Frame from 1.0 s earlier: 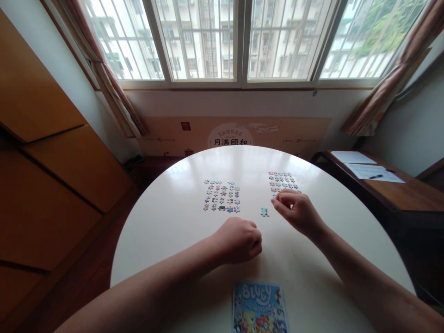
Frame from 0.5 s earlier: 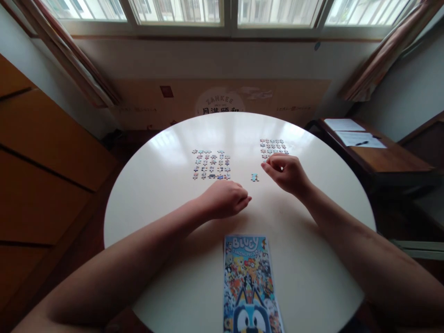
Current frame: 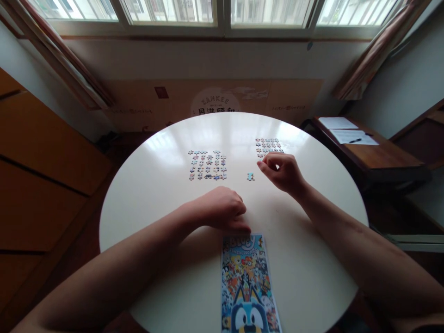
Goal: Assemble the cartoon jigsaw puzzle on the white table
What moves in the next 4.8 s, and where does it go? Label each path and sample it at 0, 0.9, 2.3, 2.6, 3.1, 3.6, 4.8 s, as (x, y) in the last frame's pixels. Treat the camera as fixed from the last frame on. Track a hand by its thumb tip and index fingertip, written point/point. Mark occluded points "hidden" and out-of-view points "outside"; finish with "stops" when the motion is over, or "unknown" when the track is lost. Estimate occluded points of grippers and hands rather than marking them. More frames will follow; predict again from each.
pale multicolored jigsaw piece: hidden hidden hidden (237, 184) (237, 186) (243, 187) (249, 184)
left hand: (247, 230)/(230, 221) (236, 189)/(219, 196) (237, 178)/(234, 179) (233, 186)/(236, 183) (234, 189)/(235, 188) (240, 191)/(240, 188) (232, 179)/(232, 182)
right hand: (260, 164)/(277, 174) (260, 162)/(276, 173) (255, 173)/(250, 174) (255, 178)/(250, 179) (255, 179)/(250, 182) (249, 181)/(245, 185) (253, 180)/(250, 182)

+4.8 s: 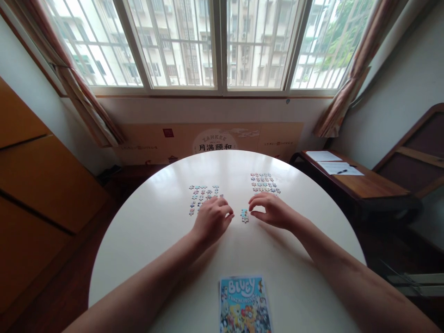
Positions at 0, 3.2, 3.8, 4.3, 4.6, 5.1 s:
right hand: (252, 213)/(249, 216) (250, 208)/(253, 213) (252, 203)/(267, 213) (260, 198)/(277, 206) stops

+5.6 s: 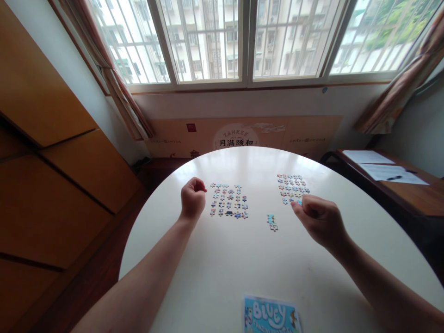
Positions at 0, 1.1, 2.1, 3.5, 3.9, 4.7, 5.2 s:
left hand: (201, 197)/(204, 191) (199, 195)/(203, 190) (194, 184)/(197, 183) (197, 181)/(205, 184) (196, 180)/(205, 183) (198, 181)/(208, 186) (219, 203)/(220, 208)

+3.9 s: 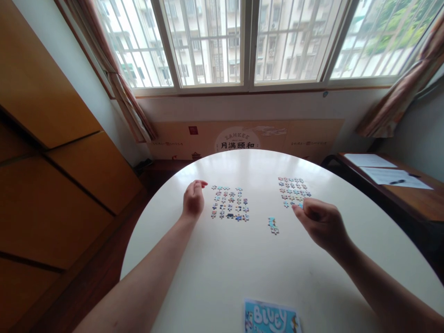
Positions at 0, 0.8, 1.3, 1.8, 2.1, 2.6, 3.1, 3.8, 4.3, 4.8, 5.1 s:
dark patterned jigsaw piece: (222, 216) (222, 216) (222, 216) (222, 216) (222, 217) (253, 249) (256, 249) (265, 243) (275, 232) stops
left hand: (198, 182)/(206, 186) (200, 183)/(210, 188) (220, 206)/(222, 210) (217, 214)/(223, 214) (218, 218)/(224, 220) (244, 244)/(255, 252) (245, 244)/(250, 250) (259, 242)/(263, 244) (268, 232)/(271, 232) stops
right hand: (295, 208)/(320, 223) (296, 208)/(320, 223) (296, 207)/(321, 222) (296, 207)/(321, 221) (296, 206)/(321, 222) (290, 208)/(312, 219) (284, 222)/(280, 222) (278, 227)/(274, 231) (279, 228)/(273, 232) (278, 229)/(273, 231) (277, 230)/(274, 231)

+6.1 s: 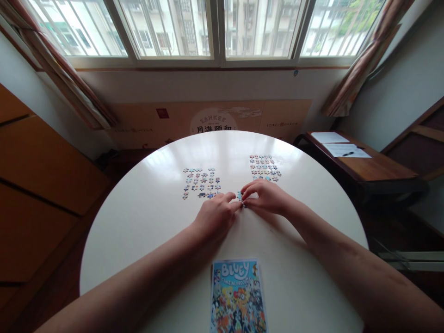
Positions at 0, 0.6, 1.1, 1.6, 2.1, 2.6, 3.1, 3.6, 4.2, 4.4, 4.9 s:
left hand: (233, 209)/(241, 206) (233, 207)/(240, 204) (237, 209)/(245, 203) (237, 208)/(244, 203) (232, 209)/(240, 201) (233, 208)/(240, 196) (235, 209)/(243, 198) (234, 209)/(242, 198) (209, 180)/(204, 201) (182, 166)/(185, 190) (167, 167)/(172, 184)
right hand: (245, 201)/(243, 204) (251, 192)/(245, 193) (249, 200)/(246, 201) (251, 200)/(246, 201) (251, 194)/(248, 196) (251, 197)/(245, 196) (251, 197)/(247, 195) (252, 194)/(246, 194) (251, 180)/(255, 191) (252, 177)/(260, 195) (246, 206)/(239, 203)

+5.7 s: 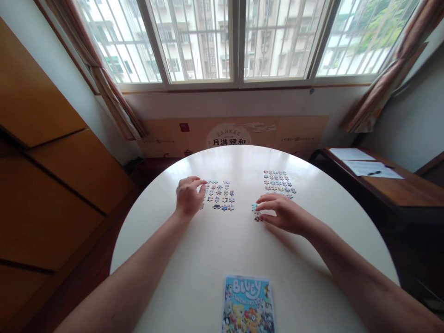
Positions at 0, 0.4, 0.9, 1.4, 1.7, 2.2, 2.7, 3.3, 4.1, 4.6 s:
dark blue multicolored jigsaw piece: (219, 188) (219, 188) (221, 187) (228, 177) (257, 213) (263, 220) stops
left hand: (204, 184)/(207, 183) (214, 183)/(216, 183) (219, 185)/(219, 185) (227, 181)/(224, 180) (250, 209)/(254, 211) (261, 216)/(263, 217) (257, 223)/(262, 221) (258, 223)/(260, 224) (257, 226)/(258, 226) (258, 222)/(259, 222)
right hand: (261, 217)/(255, 215) (261, 214)/(256, 213) (262, 209)/(257, 211) (265, 213)/(258, 217) (269, 216)/(257, 220) (268, 217)/(258, 224) (269, 215)/(261, 224) (268, 218)/(259, 222) stops

